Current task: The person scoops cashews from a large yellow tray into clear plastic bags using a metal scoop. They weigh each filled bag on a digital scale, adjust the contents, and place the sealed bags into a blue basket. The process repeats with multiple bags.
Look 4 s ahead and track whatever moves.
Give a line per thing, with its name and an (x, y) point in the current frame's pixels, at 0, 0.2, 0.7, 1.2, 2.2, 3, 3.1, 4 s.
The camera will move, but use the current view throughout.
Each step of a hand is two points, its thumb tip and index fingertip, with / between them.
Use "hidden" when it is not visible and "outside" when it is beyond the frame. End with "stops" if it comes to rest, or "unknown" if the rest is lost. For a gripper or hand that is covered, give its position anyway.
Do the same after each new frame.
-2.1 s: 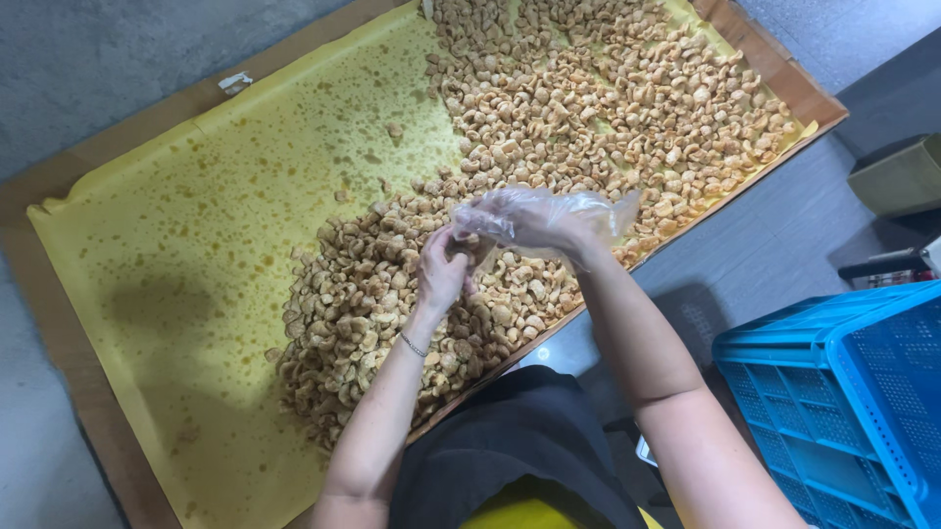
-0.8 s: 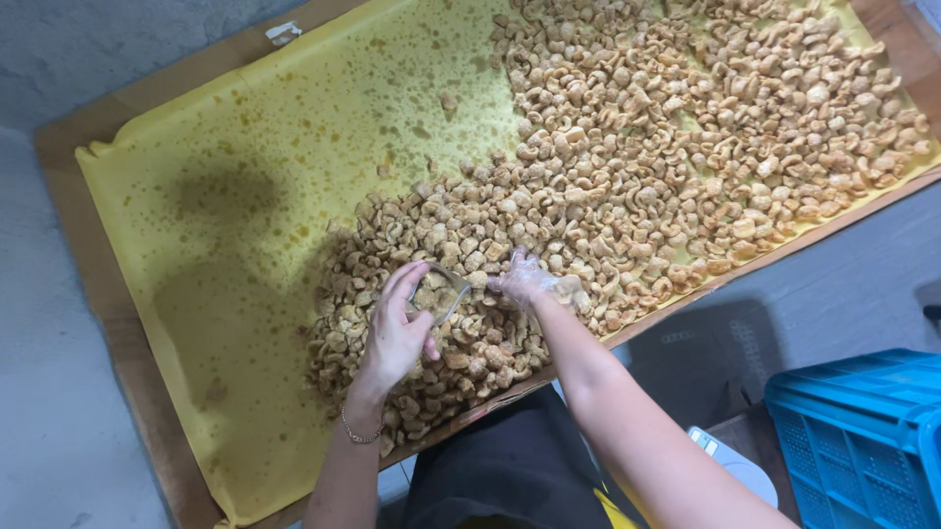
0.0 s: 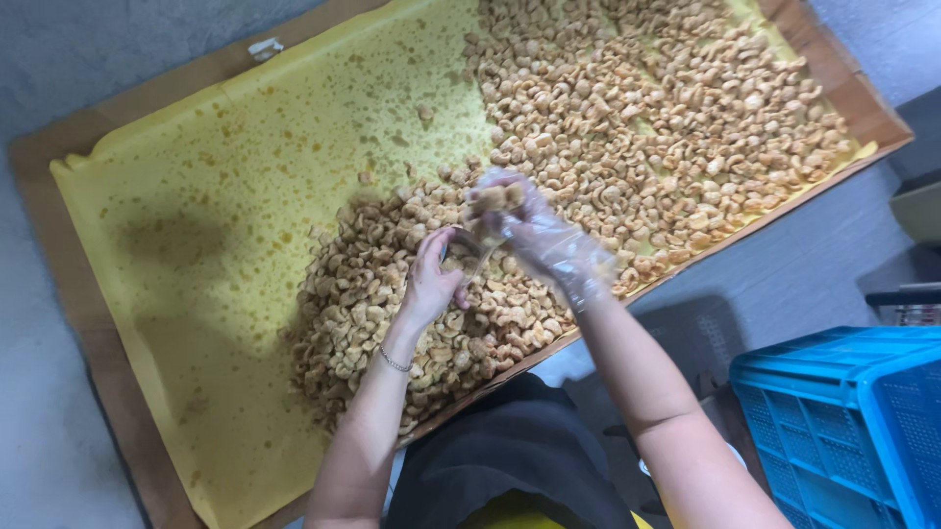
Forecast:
clear zip pouch filled with snacks: (466, 259) (475, 255) (473, 270) (466, 282) (458, 275) (513, 284) (515, 283) (691, 361)
handful of golden snack pieces: (497, 200) (477, 236) hidden hidden hidden hidden hidden hidden
left hand: (457, 277)/(451, 232) (471, 257)/(460, 218) (454, 269)/(460, 226) (446, 280)/(461, 242) (438, 276)/(457, 241) (503, 285)/(528, 254) (502, 285)/(534, 255) (675, 343)/(706, 334)
right hand: (488, 216)/(489, 193) (487, 231)/(486, 203) (503, 237)/(501, 206) (542, 236)/(545, 211) (473, 273)/(477, 236) (502, 306)/(528, 283) (508, 313)/(537, 289) (808, 424)/(814, 404)

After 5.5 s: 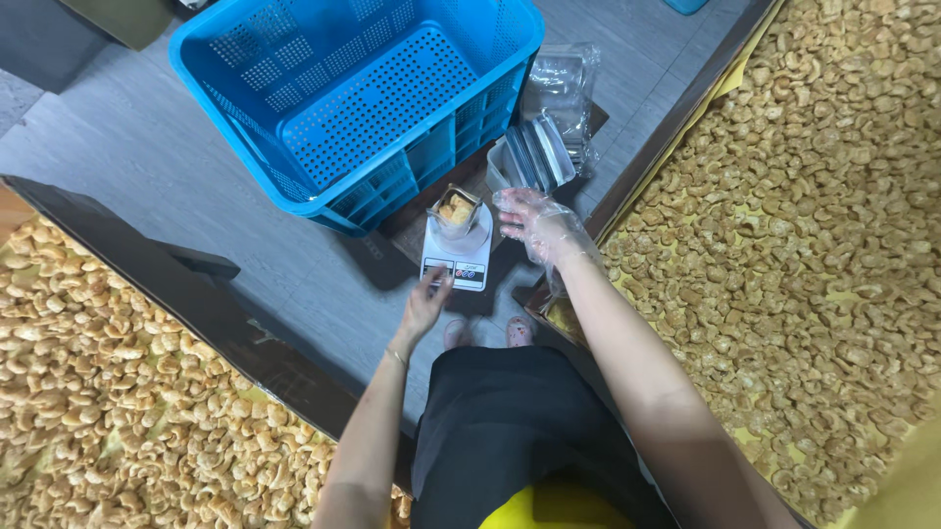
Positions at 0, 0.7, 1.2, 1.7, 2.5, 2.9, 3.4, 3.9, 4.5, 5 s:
clear zip pouch filled with snacks: (456, 215) (456, 215) (456, 187) (448, 103) outside outside (264, 38) (335, 187) (300, 215) (325, 240)
left hand: (446, 279)/(440, 266) (449, 238)/(432, 201) (429, 162)/(414, 168) (384, 56)/(361, 79) (397, 109)/outside (314, 115)/outside (362, 116)/(223, 24) (368, 231)/(302, 180) (383, 272)/(295, 217) (349, 299)/(191, 236)
right hand: (509, 199)/(505, 195) (507, 214)/(503, 207) (522, 229)/(513, 222) (526, 150)/(499, 147) (442, 109)/(393, 98) (424, 103)/(365, 87) (402, 118)/(365, 106) (426, 213)/(388, 215) (403, 232)/(370, 233) (411, 230)/(374, 228)

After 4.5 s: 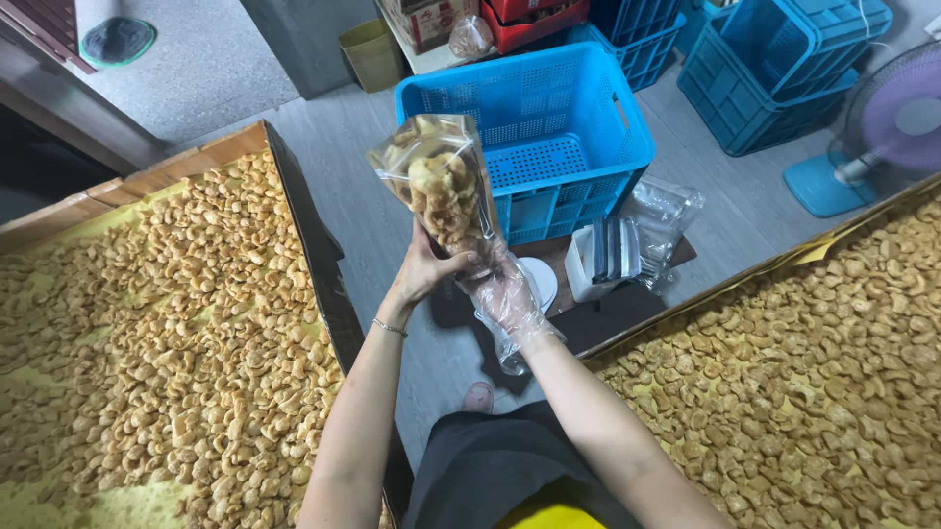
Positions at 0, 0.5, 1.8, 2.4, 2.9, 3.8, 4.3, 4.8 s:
clear zip pouch filled with snacks: (444, 191) (450, 209) (358, 341) outside outside outside outside outside
left hand: (473, 255)/(438, 197) (445, 250)/(379, 173) (327, 369)/(313, 319) outside outside outside outside outside
right hand: (500, 244)/(477, 235) (506, 246)/(482, 234) (415, 338)/(395, 330) (383, 456)/(377, 457) (376, 479)/(381, 472) (344, 470)/(350, 461) (367, 507)/(369, 498) outside

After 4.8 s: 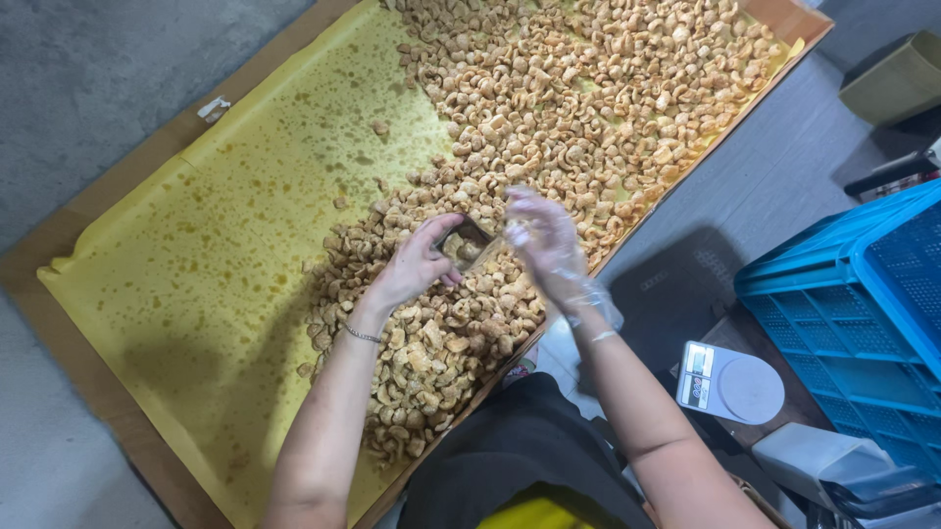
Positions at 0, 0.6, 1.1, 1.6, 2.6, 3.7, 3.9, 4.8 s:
clear zip pouch filled with snacks: (466, 247) (482, 201) (470, 201) (463, 196) (445, 208) (480, 374) (480, 380) (485, 364)
left hand: (445, 267)/(460, 219) (456, 181)/(455, 169) (460, 183)/(462, 171) (456, 172)/(454, 155) (438, 189)/(435, 175) (455, 309)/(452, 306) (452, 317)/(447, 312) (484, 296)/(478, 287)
right hand: (506, 229)/(510, 213) (527, 217)/(505, 205) (510, 208)/(488, 196) (508, 211)/(485, 197) (493, 235)/(469, 225) (468, 315)/(465, 296) (467, 315)/(463, 296) (501, 289)/(516, 287)

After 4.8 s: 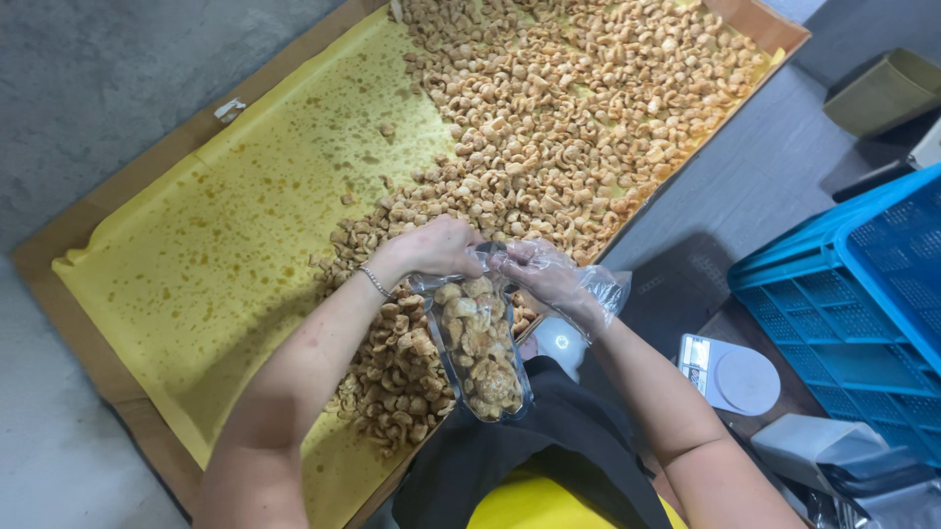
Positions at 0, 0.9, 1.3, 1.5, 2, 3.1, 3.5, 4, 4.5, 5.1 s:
clear zip pouch filled with snacks: (475, 338) (792, 296) outside outside outside outside outside outside outside hidden
empty silvery zip pouch: hidden hidden hidden hidden hidden hidden hidden hidden (833, 376) (886, 248)
left hand: (474, 271)/(468, 264) (642, 233)/(651, 225) outside outside (851, 297)/(858, 304) (872, 307)/(832, 311) (875, 304)/(852, 302) (864, 400)/(890, 395) (843, 368)/(825, 363) (853, 242)/(847, 241)
right hand: (490, 264)/(505, 266) (670, 273)/(662, 273) outside outside (855, 321)/(857, 318) (820, 326)/(817, 321) (901, 327)/(914, 313) (899, 460)/(915, 464) (849, 421)/(858, 419) (878, 235)/(872, 234)

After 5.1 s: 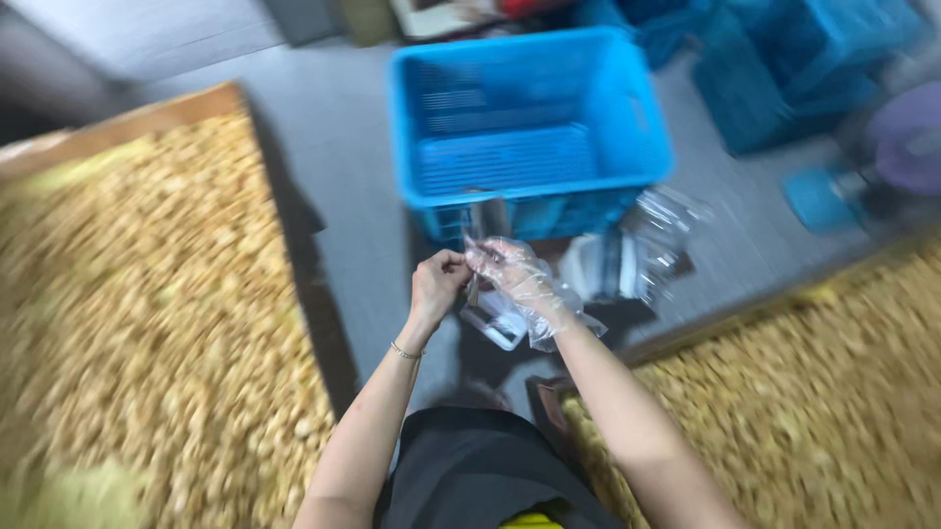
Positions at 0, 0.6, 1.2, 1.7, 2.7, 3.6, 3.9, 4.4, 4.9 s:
empty silvery zip pouch: (485, 250) (245, 466) outside outside outside outside outside outside outside
left hand: (470, 266)/(469, 267) (269, 491)/(258, 477) outside outside outside outside outside outside outside
right hand: (472, 256)/(470, 251) (262, 479)/(267, 482) outside outside outside outside outside outside outside

